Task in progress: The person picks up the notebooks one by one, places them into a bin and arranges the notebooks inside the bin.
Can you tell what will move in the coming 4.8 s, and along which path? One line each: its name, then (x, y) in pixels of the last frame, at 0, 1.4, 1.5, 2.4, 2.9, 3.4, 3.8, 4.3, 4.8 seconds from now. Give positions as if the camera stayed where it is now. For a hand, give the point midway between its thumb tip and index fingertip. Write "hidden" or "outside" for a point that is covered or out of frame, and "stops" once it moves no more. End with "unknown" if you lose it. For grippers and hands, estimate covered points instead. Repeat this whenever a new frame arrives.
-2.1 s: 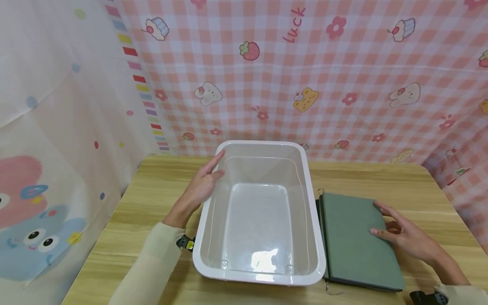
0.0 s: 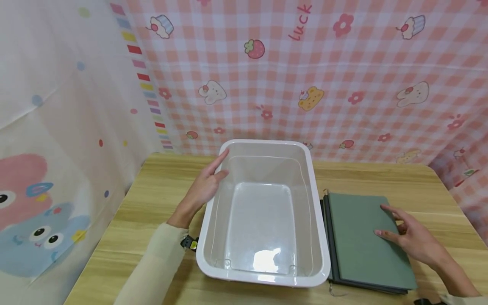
green notebook: (368, 238) (372, 237) (372, 236) (373, 236) (371, 234) (375, 230) (381, 221) (385, 205) (387, 193)
right hand: (371, 215) (371, 206) (371, 206) (375, 205) (372, 201) (380, 197) (389, 189) (396, 173) (403, 159)

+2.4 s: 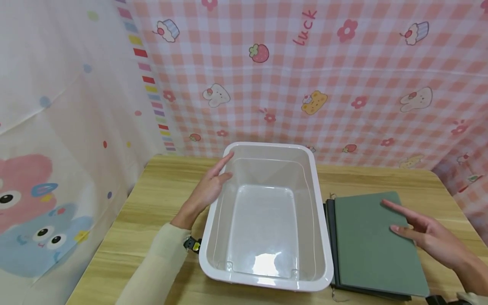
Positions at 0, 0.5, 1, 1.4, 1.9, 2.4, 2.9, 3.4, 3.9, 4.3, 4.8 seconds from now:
green notebook: (377, 241) (374, 239) (379, 235) (384, 226) (388, 210) (391, 198) (383, 188) (367, 181) (352, 177) (339, 174) (320, 174)
right hand: (378, 209) (376, 206) (384, 201) (392, 193) (400, 178) (407, 164) (400, 156) (381, 147) (366, 142) (352, 139) (330, 138)

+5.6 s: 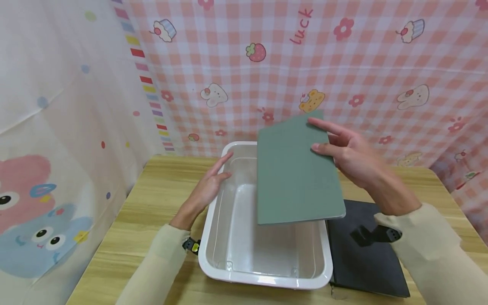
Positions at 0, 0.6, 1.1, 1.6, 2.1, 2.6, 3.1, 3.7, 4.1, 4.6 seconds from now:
green notebook: (297, 169) (284, 171) (275, 176) (269, 178) (264, 181) (260, 183) (256, 186) (252, 189) (251, 192) (250, 196)
right hand: (304, 132) (290, 136) (282, 140) (276, 144) (271, 147) (268, 149) (263, 152) (259, 155) (257, 158) (253, 162)

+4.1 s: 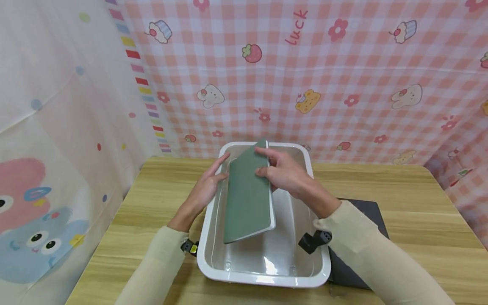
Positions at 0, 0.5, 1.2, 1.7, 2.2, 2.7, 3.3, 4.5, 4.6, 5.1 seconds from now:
green notebook: (249, 192) (247, 196) (245, 199) (243, 203) (243, 204) (243, 208) (242, 212) (243, 219) stops
right hand: (254, 159) (251, 163) (248, 166) (247, 171) (246, 174) (245, 178) (245, 184) (246, 191) stops

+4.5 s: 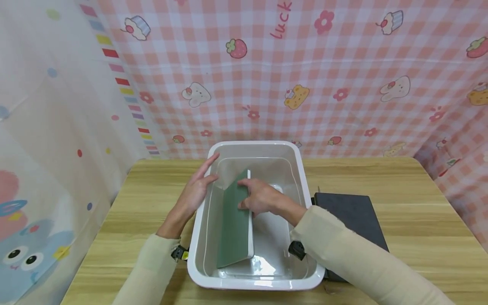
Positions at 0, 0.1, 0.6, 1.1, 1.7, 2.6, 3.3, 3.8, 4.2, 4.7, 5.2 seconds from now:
green notebook: (235, 220) (235, 220) (236, 221) (238, 221) (241, 221) (244, 223) (246, 223) stops
right hand: (237, 192) (237, 192) (237, 193) (240, 193) (241, 193) (243, 192) (245, 189) (245, 190) stops

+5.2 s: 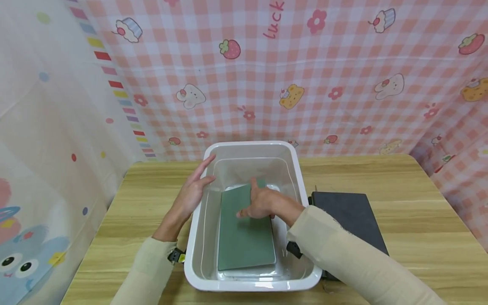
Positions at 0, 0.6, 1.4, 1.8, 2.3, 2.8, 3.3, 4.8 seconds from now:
right hand: (245, 192) (246, 195) (245, 189) (242, 181) (240, 175) (243, 165) (278, 160) (356, 211)

